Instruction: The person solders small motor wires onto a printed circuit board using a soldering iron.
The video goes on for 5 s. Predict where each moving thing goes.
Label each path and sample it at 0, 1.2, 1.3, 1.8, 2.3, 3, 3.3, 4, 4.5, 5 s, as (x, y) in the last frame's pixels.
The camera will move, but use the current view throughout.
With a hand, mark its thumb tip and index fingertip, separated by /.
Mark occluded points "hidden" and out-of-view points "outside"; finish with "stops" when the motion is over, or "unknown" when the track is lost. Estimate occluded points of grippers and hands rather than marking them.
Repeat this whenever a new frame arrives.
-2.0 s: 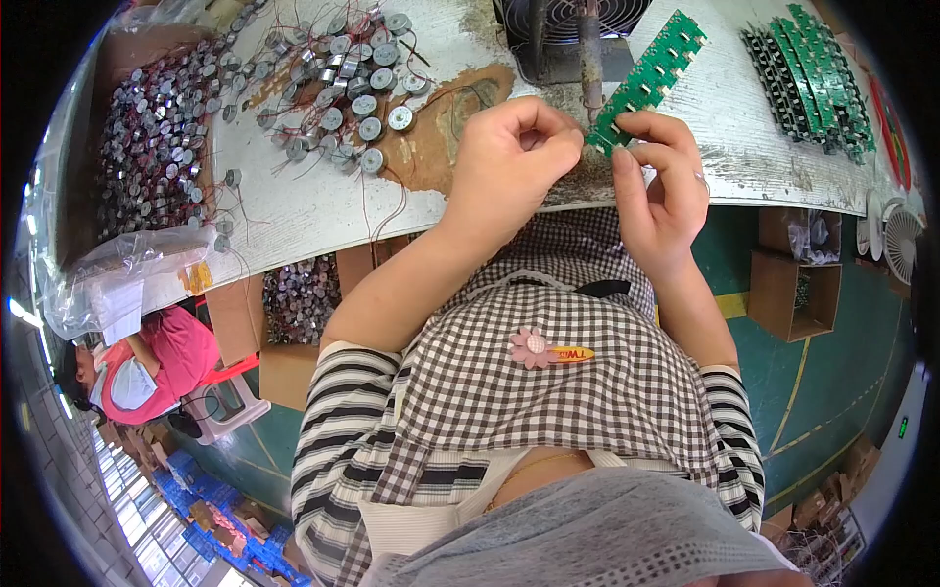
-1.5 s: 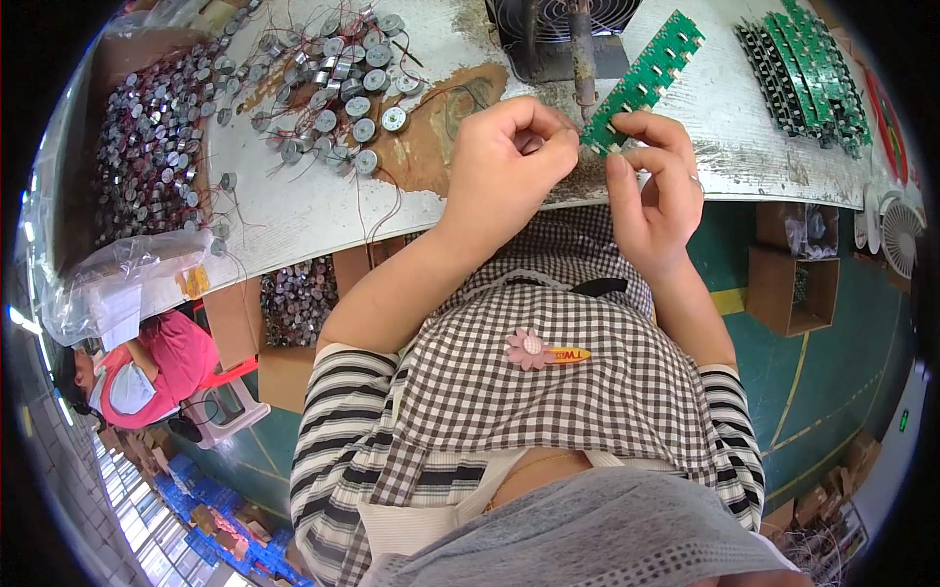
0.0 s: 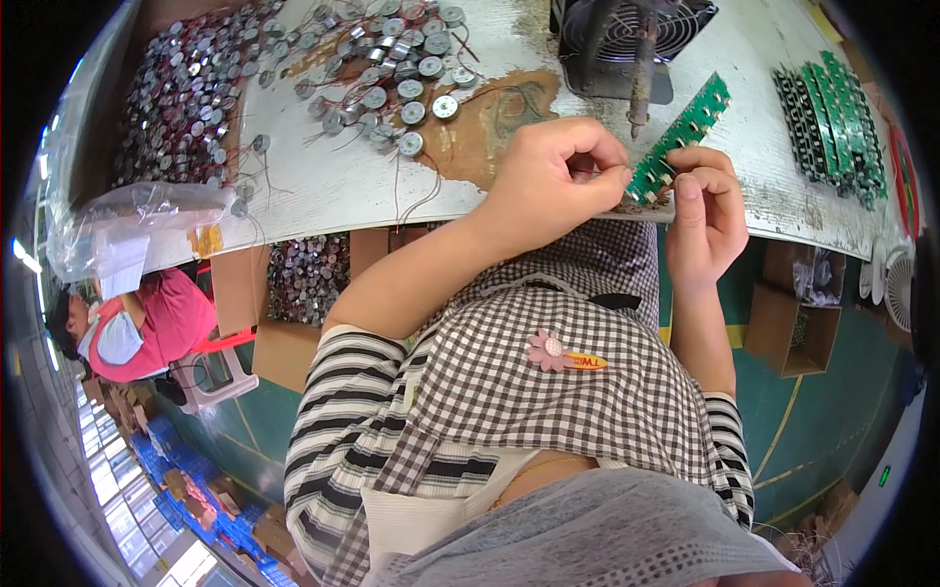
small silver wired motor: hidden hidden (507, 78) hidden hidden (497, 144) (522, 146) (574, 153) hidden hidden
left hand: (617, 174)/(609, 168) (471, 65)/(479, 64) (447, 48)/(460, 42) (414, 71)/(423, 54) (468, 95)/(462, 76) (444, 84)/(446, 79) (519, 95)/(522, 90) (608, 161)/(594, 154) (618, 148)/(612, 145) (611, 159)/(604, 153)
right hand: (685, 179)/(681, 180) (674, 172)/(675, 177) (674, 175)/(678, 182) (682, 178)/(678, 177) (686, 169)/(682, 166) (664, 172)/(663, 170) (662, 180)/(667, 184) (650, 178)/(661, 181) (654, 166)/(666, 168) (647, 182)/(661, 184)

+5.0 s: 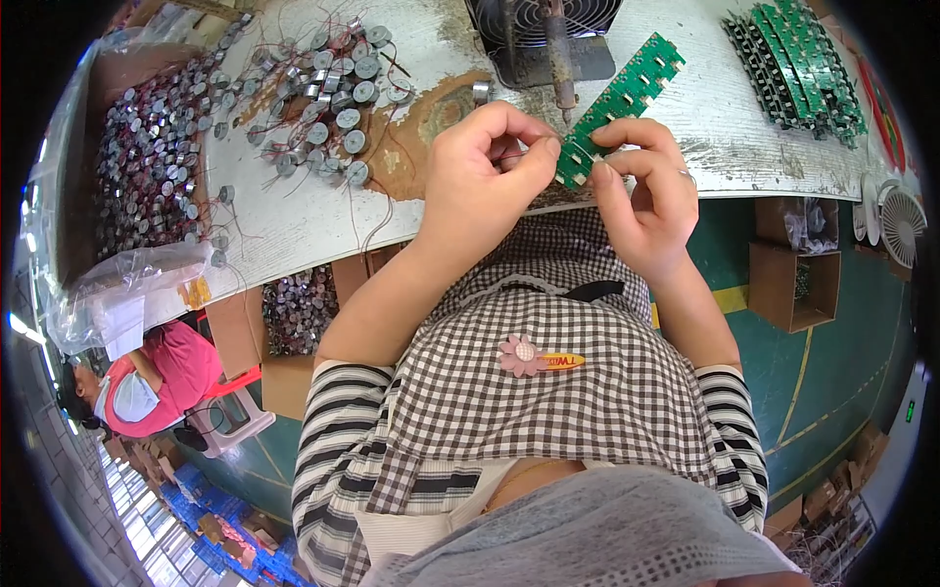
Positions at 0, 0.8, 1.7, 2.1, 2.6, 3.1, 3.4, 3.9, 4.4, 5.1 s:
long green circuit board: (618, 109) (615, 128) (599, 130) (596, 127) (602, 107) (599, 126) (597, 108) (603, 143) (587, 141) (588, 144)
small silver wired motor: hidden hidden (461, 244) hidden hidden hidden hidden hidden (477, 79) (477, 79)
left hand: (553, 148)/(545, 143) (566, 158)/(557, 153) (490, 145)/(500, 145) (536, 145)/(529, 143) (554, 128)/(547, 130) (559, 145)/(552, 147) (558, 128)/(549, 129) (545, 139)/(537, 125) (439, 87)/(428, 77) (426, 123)/(420, 104)
right hand: (596, 165)/(610, 164) (618, 163)/(624, 159) (621, 158)/(622, 154) (593, 160)/(603, 161) (593, 144)/(602, 141) (591, 161)/(602, 161) (588, 141)/(598, 141) (629, 148)/(632, 147) (618, 138)/(620, 137) (615, 139)/(618, 141)

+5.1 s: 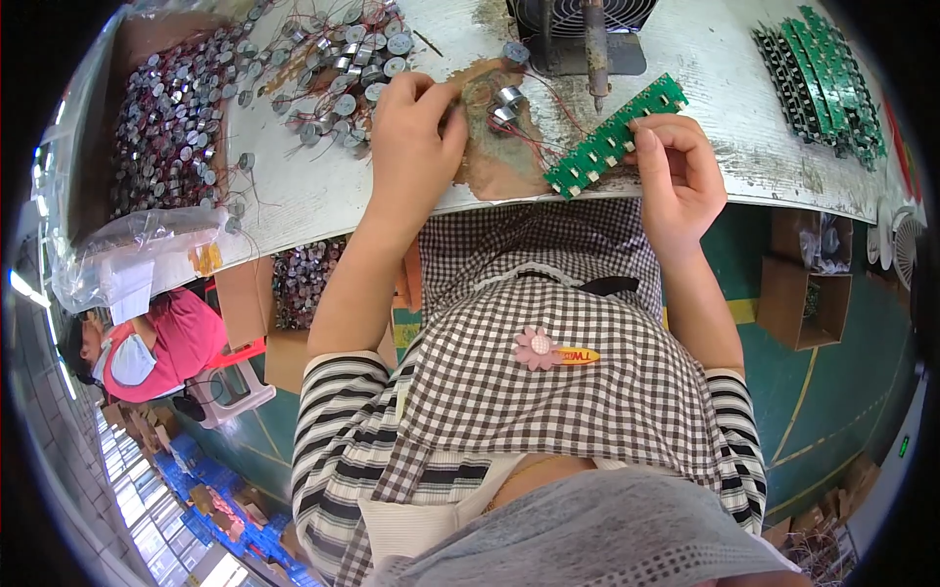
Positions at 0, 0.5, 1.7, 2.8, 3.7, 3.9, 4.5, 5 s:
long green circuit board: (615, 136) (611, 131) (612, 126) (618, 153) (605, 151) (597, 148) stops
small silver wired motor: hidden (475, 200) hidden hidden (472, 116) (472, 116) (472, 116) hidden
left hand: (456, 103)/(450, 84) (499, 131)/(504, 127) (582, 121)/(575, 124) (589, 130)/(577, 120) (403, 90)/(406, 82) (457, 130)/(464, 129) (565, 144)/(559, 139) (583, 128)/(574, 127)
right hand: (642, 133)/(645, 135) (636, 144)/(644, 146) (615, 143)/(627, 143) (653, 132)/(658, 131) (656, 139)/(658, 140) (649, 145)/(652, 140) (624, 154)/(637, 153) (618, 141)/(629, 138)

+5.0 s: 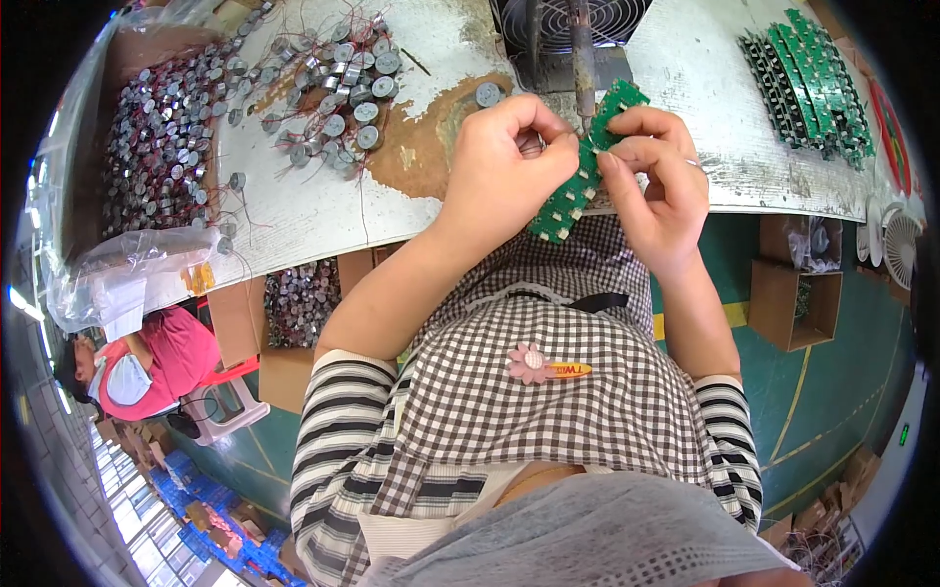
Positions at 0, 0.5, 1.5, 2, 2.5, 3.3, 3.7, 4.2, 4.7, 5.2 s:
long green circuit board: (587, 161) (586, 170) (589, 166) (581, 171) (589, 180) (583, 184) (583, 181) (567, 184) (575, 188) (577, 182)
small silver wired motor: hidden (527, 152) hidden hidden hidden (498, 142) (498, 142) hidden hidden hidden
left hand: (571, 147)/(561, 146) (571, 155)/(563, 153) (571, 154)/(559, 152) (563, 160)/(551, 159) (580, 162)/(570, 158) (296, 34)/(282, 19) (332, 23)/(337, 13) (556, 159)/(552, 164) (568, 142)/(571, 147) (566, 137)/(564, 143)
right hand: (605, 159)/(616, 156) (606, 172)/(620, 168) (602, 156)/(614, 152) (593, 161)/(603, 157) (602, 167)/(615, 163) (632, 144)/(638, 147) (627, 146)/(635, 148) (599, 167)/(608, 162) (605, 160)/(614, 158) (604, 152)/(613, 150)

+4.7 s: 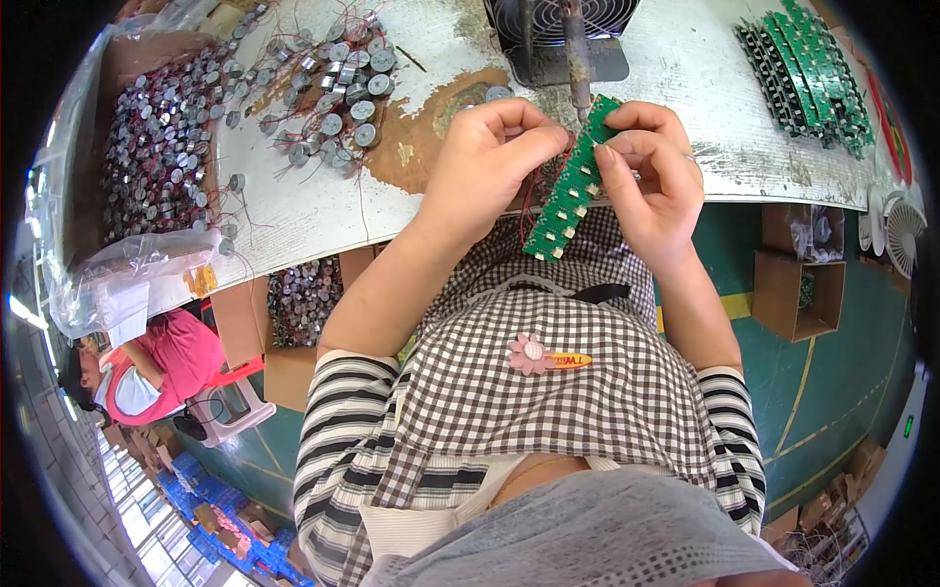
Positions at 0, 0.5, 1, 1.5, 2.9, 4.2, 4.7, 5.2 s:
long green circuit board: (573, 179) (574, 173) (572, 184) (576, 183) (571, 187) (565, 197) (568, 196) (574, 202)
left hand: (565, 133)/(567, 138) (563, 128)/(561, 135) (564, 149)/(562, 146) (568, 148)/(565, 152) (293, 28)/(296, 32) (551, 150)/(548, 146) (566, 148)/(558, 147) (574, 152)/(568, 149)

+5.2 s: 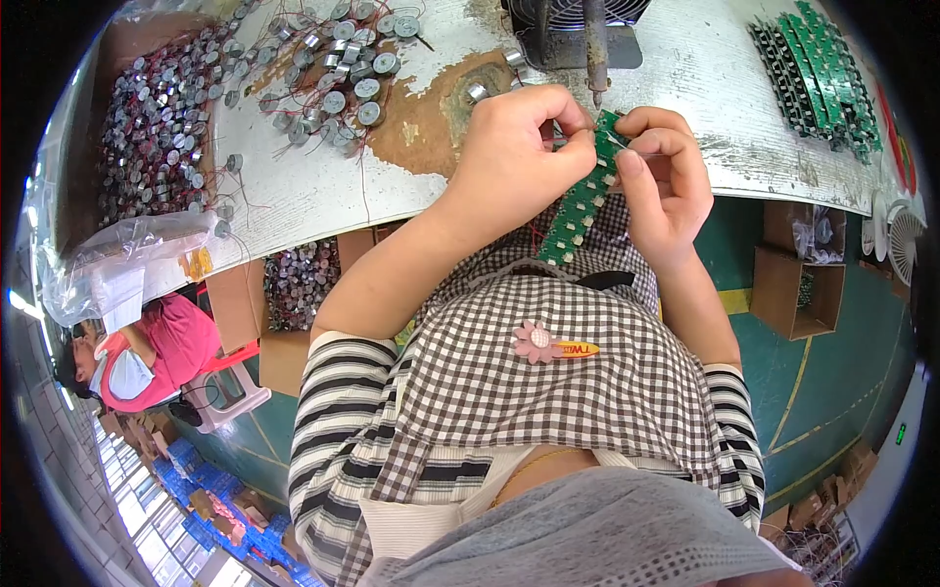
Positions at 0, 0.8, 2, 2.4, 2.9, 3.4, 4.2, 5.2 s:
long green circuit board: (585, 188) (579, 189) (577, 186) (570, 187) (579, 184) (595, 187) (478, 207) (450, 149)
right hand: (620, 150)/(631, 148) (609, 141)/(618, 139) (609, 132)/(616, 131) (617, 129)/(625, 131) (615, 131)/(623, 134) (636, 130)/(637, 127) (472, 171)/(474, 153) (494, 153)/(489, 131)

